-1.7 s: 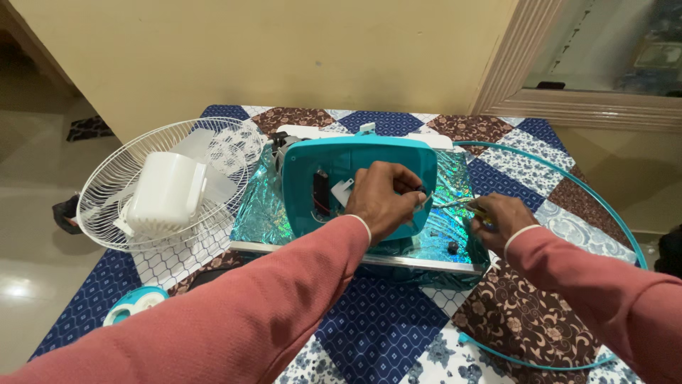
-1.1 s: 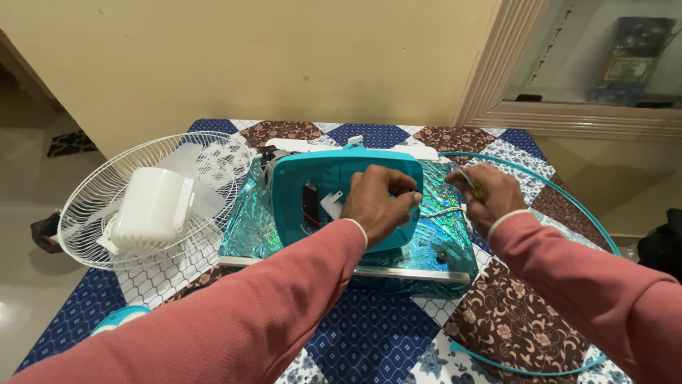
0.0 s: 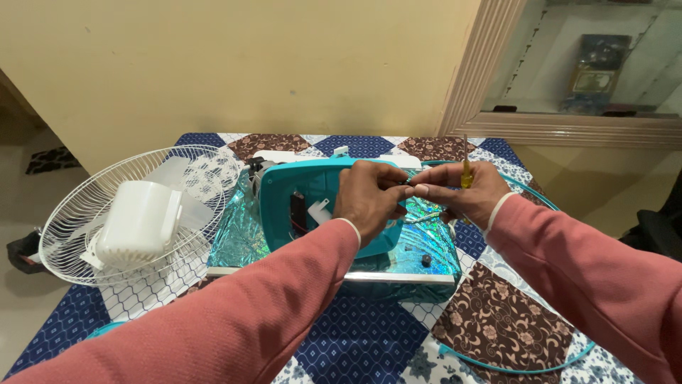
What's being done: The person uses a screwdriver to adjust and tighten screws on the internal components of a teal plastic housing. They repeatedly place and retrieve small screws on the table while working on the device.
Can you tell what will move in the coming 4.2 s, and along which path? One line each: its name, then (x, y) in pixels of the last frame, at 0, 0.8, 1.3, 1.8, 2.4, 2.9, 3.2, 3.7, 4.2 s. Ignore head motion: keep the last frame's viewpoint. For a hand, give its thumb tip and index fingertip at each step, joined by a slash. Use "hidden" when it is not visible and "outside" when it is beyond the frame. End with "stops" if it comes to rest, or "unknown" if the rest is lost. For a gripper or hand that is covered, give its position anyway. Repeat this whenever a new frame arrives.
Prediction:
yellow-handled screwdriver: (466, 175) (463, 174) (467, 178) (465, 179) (461, 190) (448, 246) (448, 252) (450, 251) (467, 235)
small black rubber foot: (408, 182) (409, 186) (412, 196) (413, 195) (410, 205) hidden hidden hidden hidden
small black rubber foot: (425, 260) (425, 260) (425, 260) (425, 260) (425, 260) (425, 260) (426, 258) (428, 258) (438, 253)
left hand: (412, 188)/(406, 177) (407, 191)/(412, 179) (403, 197)/(408, 186) (405, 196)/(408, 189) (405, 201)/(408, 204) (415, 224)/(418, 228) (419, 220)/(419, 226) (415, 219)/(415, 225) (416, 233)/(416, 236)
right hand: (420, 187)/(416, 184) (415, 190)/(418, 186) (422, 201)/(417, 186) (422, 200)/(417, 187) (423, 215)/(420, 206) (427, 254)/(419, 247) (427, 261)/(426, 257) (430, 269)/(426, 260) (437, 261)/(436, 252)

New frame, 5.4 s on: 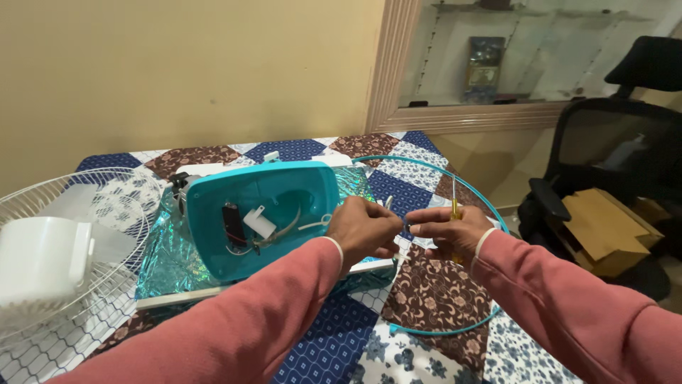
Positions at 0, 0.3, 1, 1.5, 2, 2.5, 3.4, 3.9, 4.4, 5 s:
yellow-handled screwdriver: (455, 213) (463, 221) (458, 231) (493, 251) (517, 274) (499, 278) (632, 316) (648, 306) (602, 308) (567, 305)
small black rubber foot: (408, 227) (411, 233) (404, 231) (437, 242) (458, 246) (421, 263) hidden hidden hidden (541, 314)
left hand: (396, 224)/(397, 227) (399, 225)/(401, 226) (399, 230)/(404, 228) (432, 235)/(435, 238) (460, 229)/(460, 236) (421, 249)/(429, 258) (532, 290)/(536, 288) (574, 295)/(574, 291) (540, 303)/(534, 296) (521, 310)/(518, 310)
right hand: (415, 230)/(410, 221) (421, 233)/(417, 227) (419, 231)/(406, 221) (455, 242)/(448, 231) (479, 248)/(477, 233) (444, 267)/(446, 257) (563, 300)/(566, 293) (595, 304)/(582, 295) (563, 307)/(556, 298) (536, 317)/(534, 311)

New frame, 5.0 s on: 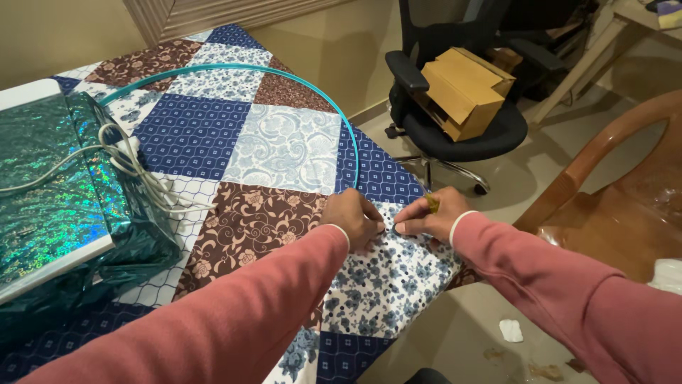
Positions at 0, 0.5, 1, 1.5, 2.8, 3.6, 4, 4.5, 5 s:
yellow-handled screwdriver: (430, 202) (431, 214) (429, 219) (422, 219) (199, 199) (124, 211) (145, 209) (333, 187) (453, 213)
left hand: (383, 226)/(382, 226) (371, 237)/(372, 222) (384, 238)/(382, 227) (368, 244)/(371, 234) (106, 292)/(114, 287) outside outside/(28, 303) (246, 264)/(259, 210) (395, 253)/(379, 218)
right hand: (401, 228)/(400, 220) (407, 237)/(398, 215) (404, 238)/(399, 218) (401, 238)/(398, 224) (157, 236)/(163, 224) (102, 243)/(112, 220) (104, 229)/(119, 222) (279, 202)/(290, 191) (414, 228)/(417, 225)

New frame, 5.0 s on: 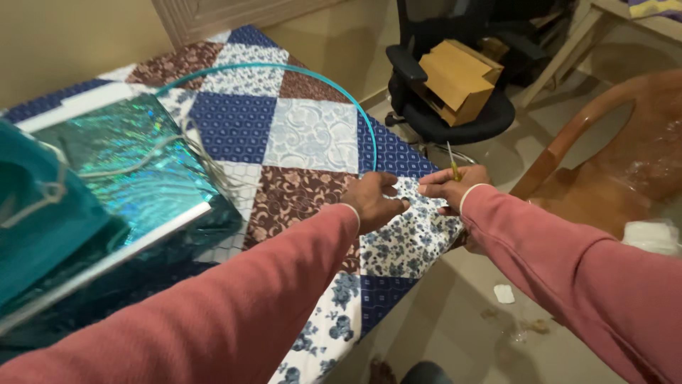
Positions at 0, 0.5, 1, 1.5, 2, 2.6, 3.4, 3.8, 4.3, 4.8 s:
teal plastic fan base housing: (37, 219) (37, 219) (37, 219) (37, 219) (37, 219) (37, 219) (24, 191) (23, 197) (27, 208) (52, 202)
yellow-handled screwdriver: (455, 172) (439, 181) (439, 173) (385, 158) (265, 163) (127, 195) outside (54, 193) (71, 220) (74, 204)
white capacitor: outside outside outside outside outside outside outside (10, 213) (10, 251) (20, 253)
left hand: (407, 205)/(391, 179) (404, 213)/(393, 199) (395, 216)/(391, 206) (360, 201)/(354, 185) (210, 202)/(200, 175) outside outside outside outside outside
right hand: (421, 187)/(423, 184) (412, 198)/(419, 194) (418, 195)/(429, 186) (360, 181)/(359, 174) (226, 186)/(224, 176) (98, 224)/(107, 191) outside (8, 236)/(46, 208) (9, 260)/(47, 235) (33, 240)/(53, 230)

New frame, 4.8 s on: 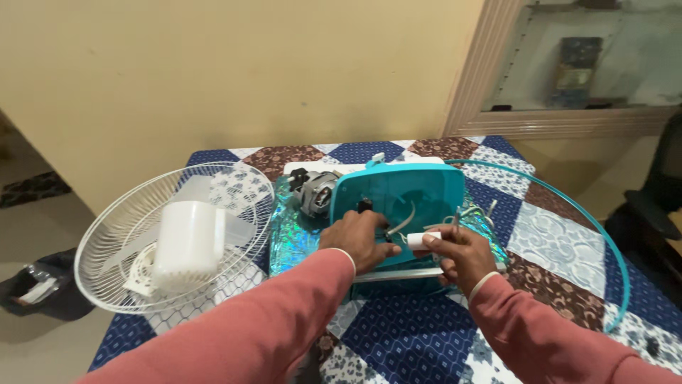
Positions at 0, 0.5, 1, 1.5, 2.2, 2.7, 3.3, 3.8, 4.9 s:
yellow-handled screwdriver: (455, 226) (449, 213) (447, 209) (444, 210) (439, 220) (450, 219) (473, 216) (461, 221) (431, 199)
white capacitor: (423, 241) (427, 212) (407, 221) (399, 222) (389, 228) (387, 223) (403, 216) (418, 227) (398, 207)
left hand: (397, 251)/(383, 224) (394, 245)/(389, 243) (395, 234)/(386, 245) (387, 260)/(388, 244) (402, 234)/(382, 238) (402, 231)/(380, 243) (418, 217)/(405, 237) (423, 248)/(407, 233) (374, 242)/(370, 238)
right hand: (429, 236)/(425, 233) (428, 215)/(432, 199) (414, 205)/(415, 217) (411, 212)/(413, 222) (404, 236)/(406, 236) (411, 236)/(417, 228) (433, 230)/(437, 208) (420, 225)/(419, 226) (402, 215)/(398, 192)

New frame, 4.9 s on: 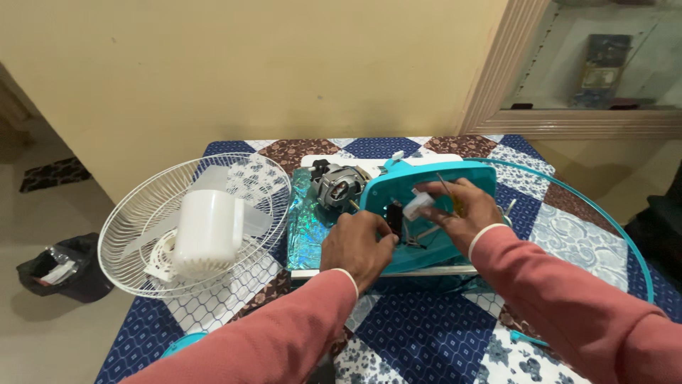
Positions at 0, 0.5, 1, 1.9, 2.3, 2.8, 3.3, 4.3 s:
teal plastic fan base housing: (428, 213) (428, 216) (434, 217) (425, 217) (418, 219) (426, 221) (431, 220) (438, 190)
yellow-handled screwdriver: (454, 199) (446, 207) (473, 214) (428, 217) (423, 225) (417, 219) (415, 220) (423, 192)
white capacitor: (419, 206) (421, 220) (430, 224) (417, 223) (407, 225) hidden hidden hidden
left hand: (394, 239)/(389, 235) (384, 227)/(380, 228) (381, 224)/(378, 225) (372, 192)/(383, 167) (361, 197)/(367, 176) (386, 220)/(378, 178) (380, 197)/(388, 177) (393, 179)/(390, 177)
right hand: (422, 214)/(420, 191) (422, 230)/(437, 204) (443, 229)/(459, 204) (420, 223)/(421, 216) (414, 230)/(418, 221) (420, 218)/(420, 224) (422, 220)/(419, 229) (427, 189)/(427, 198)

